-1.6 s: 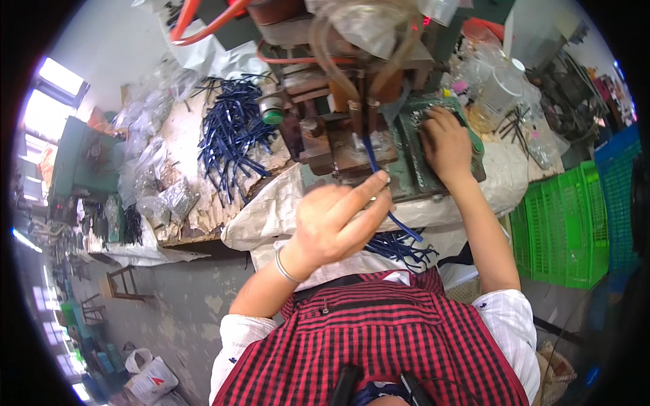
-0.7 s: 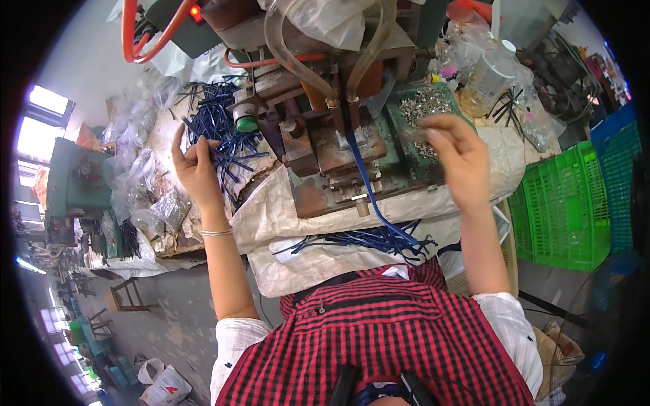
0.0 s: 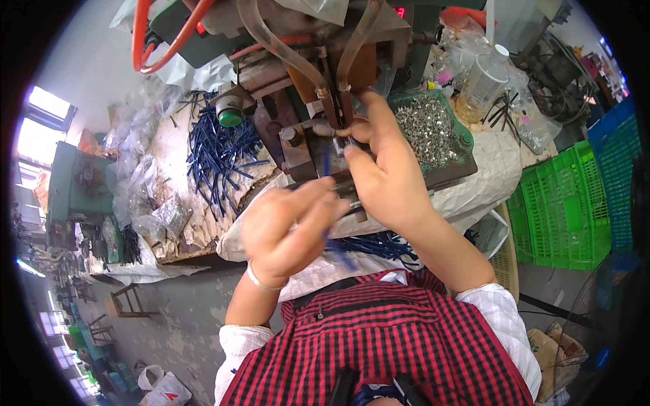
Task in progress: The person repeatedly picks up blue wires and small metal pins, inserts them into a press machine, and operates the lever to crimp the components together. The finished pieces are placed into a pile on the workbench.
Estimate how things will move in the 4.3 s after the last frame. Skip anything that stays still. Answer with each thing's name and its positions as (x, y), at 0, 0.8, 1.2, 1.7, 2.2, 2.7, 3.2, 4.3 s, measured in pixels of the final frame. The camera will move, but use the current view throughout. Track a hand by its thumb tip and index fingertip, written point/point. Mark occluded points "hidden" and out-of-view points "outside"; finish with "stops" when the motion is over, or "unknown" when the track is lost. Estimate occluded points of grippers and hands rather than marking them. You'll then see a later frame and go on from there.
blue plastic strip with curved tip: (327, 211) (403, 154) (404, 154) (404, 154) hidden hidden hidden hidden
blue plastic strip with curved tip: hidden hidden hidden hidden (259, 110) (392, 170) (380, 158) (370, 194)
left hand: (340, 203)/(329, 199) (341, 206)/(330, 203) (263, 153)/(262, 155) (227, 129)/(223, 120) (279, 115)/(256, 114) (384, 188)/(378, 177) (382, 191)/(379, 177) (237, 160)/(235, 155)
right hand: (350, 144)/(353, 99) (415, 121)/(419, 103) (417, 111)/(419, 98) (402, 96)/(405, 83) (383, 100)/(385, 83) (446, 150)/(450, 139) (419, 119)/(419, 104) (372, 128)/(369, 116)

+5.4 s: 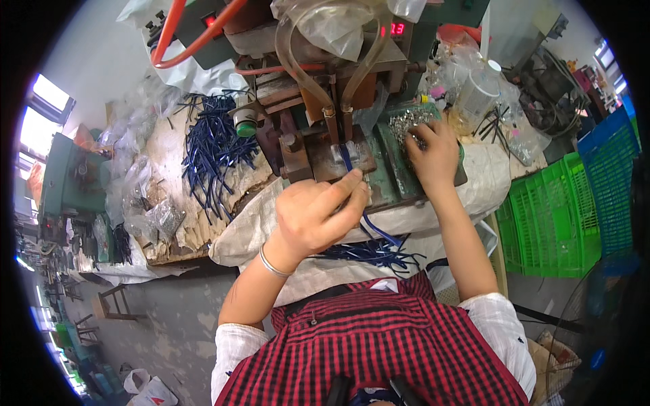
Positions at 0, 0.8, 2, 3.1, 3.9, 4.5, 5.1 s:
blue plastic strip with curved tip: (362, 203) (381, 202) hidden hidden hidden hidden hidden
blue plastic strip with curved tip: hidden hidden hidden hidden (266, 212) (359, 205) (357, 207)
left hand: (355, 194)/(362, 191) (248, 145)/(247, 144) (368, 204)/(363, 199) (238, 163)/(236, 162) (288, 201)/(274, 201) (360, 200)/(359, 196) (235, 157)/(231, 154)
right hand: (411, 137)/(414, 133) (420, 139)/(420, 132) (411, 147)/(414, 133) (434, 149)/(433, 143) (354, 149)/(360, 117) (419, 142)/(421, 138) (421, 141)/(423, 138)

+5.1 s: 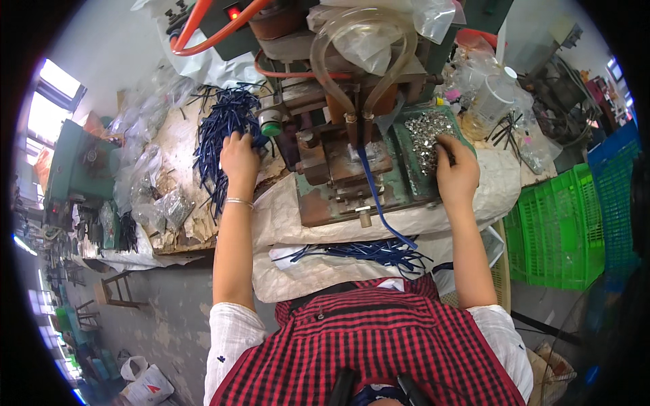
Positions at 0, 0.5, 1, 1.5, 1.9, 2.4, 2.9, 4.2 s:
blue plastic strip with curved tip: hidden (251, 144) (289, 210) (379, 200) (382, 206) (382, 206) (382, 206) hidden
blue plastic strip with curved tip: hidden hidden hidden hidden hidden hidden (253, 164) (378, 205)
left hand: (252, 147)/(248, 144) (248, 149)/(250, 142) (308, 210)/(291, 201) (388, 201)/(386, 197) (257, 189)/(250, 182) (243, 142)/(240, 140) (255, 155)/(255, 161) (227, 147)/(225, 141)
right hand: (440, 146)/(441, 142) (382, 139)/(386, 123) (373, 151)/(382, 117) (437, 156)/(441, 150) (451, 151)/(453, 147) (465, 169)/(467, 160) (375, 142)/(385, 123) (436, 128)/(437, 120)

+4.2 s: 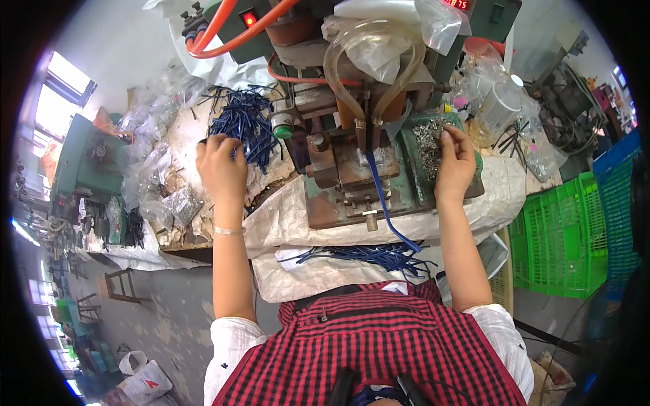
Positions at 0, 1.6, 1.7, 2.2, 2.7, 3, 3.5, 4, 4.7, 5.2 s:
blue plastic strip with curved tip: hidden hidden hidden hidden (249, 113) (259, 112) (396, 207) (401, 200) stops
left hand: (237, 147)/(235, 141) (248, 100)/(251, 90) (253, 98)/(255, 87) (231, 149)/(258, 132) (283, 108)/(277, 102) (292, 110)/(290, 104) (392, 195)/(397, 191) (350, 200)/(352, 188) (265, 154)/(264, 145) (266, 125)/(266, 120)
right hand: (444, 134)/(445, 127) (439, 157)/(447, 148) (439, 155)/(446, 148) (447, 142)/(448, 139) (380, 140)/(389, 121) (383, 149)/(399, 113) (471, 148)/(475, 138) (393, 274)/(392, 273) (403, 273)/(404, 268) (453, 169)/(460, 165)

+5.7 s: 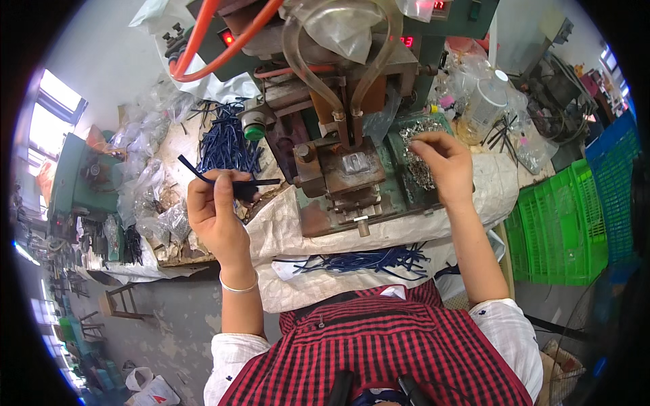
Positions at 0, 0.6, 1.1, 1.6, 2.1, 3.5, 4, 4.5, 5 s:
blue plastic strip with curved tip: (227, 182) (229, 139) (398, 203) (450, 228) (450, 228) hidden hidden hidden hidden
left hand: (221, 177)/(224, 175) (263, 138)/(259, 135) (379, 216)/(381, 210) (205, 113)/(206, 106) (214, 145)/(219, 137) (367, 183)/(383, 196) (253, 127)/(251, 119) (258, 134)/(259, 135) (245, 170)/(248, 173)
right hand: (415, 147)/(416, 140) (357, 163)/(371, 129) (434, 159)/(439, 151) (458, 164)/(461, 156) (461, 165)/(467, 154) (416, 159)/(417, 152) (433, 152)/(437, 149) (453, 166)/(453, 159) (367, 152)/(377, 129)

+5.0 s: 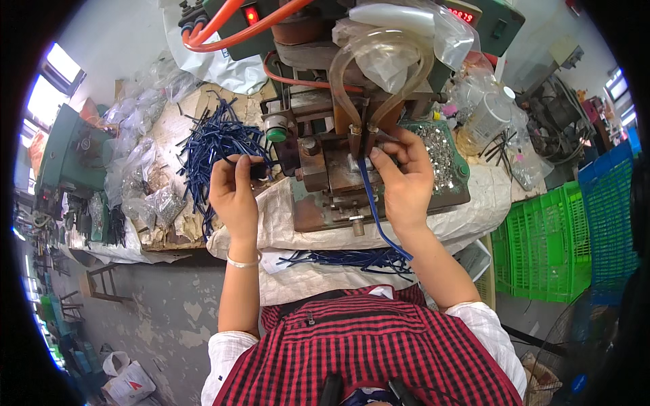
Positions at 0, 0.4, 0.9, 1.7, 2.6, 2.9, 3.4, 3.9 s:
blue plastic strip with curved tip: (244, 163) (367, 214) (367, 212) (385, 214) hidden hidden hidden hidden
blue plastic strip with curved tip: hidden hidden hidden hidden (358, 225) (372, 213) (381, 216) (381, 216)
left hand: (241, 159)/(243, 162) (377, 223)/(370, 219) (375, 218)/(377, 214) (242, 160)/(248, 152) (356, 221)/(356, 215) (375, 210)/(375, 207) (271, 230)/(275, 224) (241, 156)/(247, 150)
right hand: (370, 152)/(382, 130) (391, 165)/(392, 140) (407, 137)/(411, 133) (426, 157)/(428, 150) (385, 162)/(384, 130) (431, 165)/(436, 155) (426, 154)/(427, 145) (441, 169)/(441, 161)

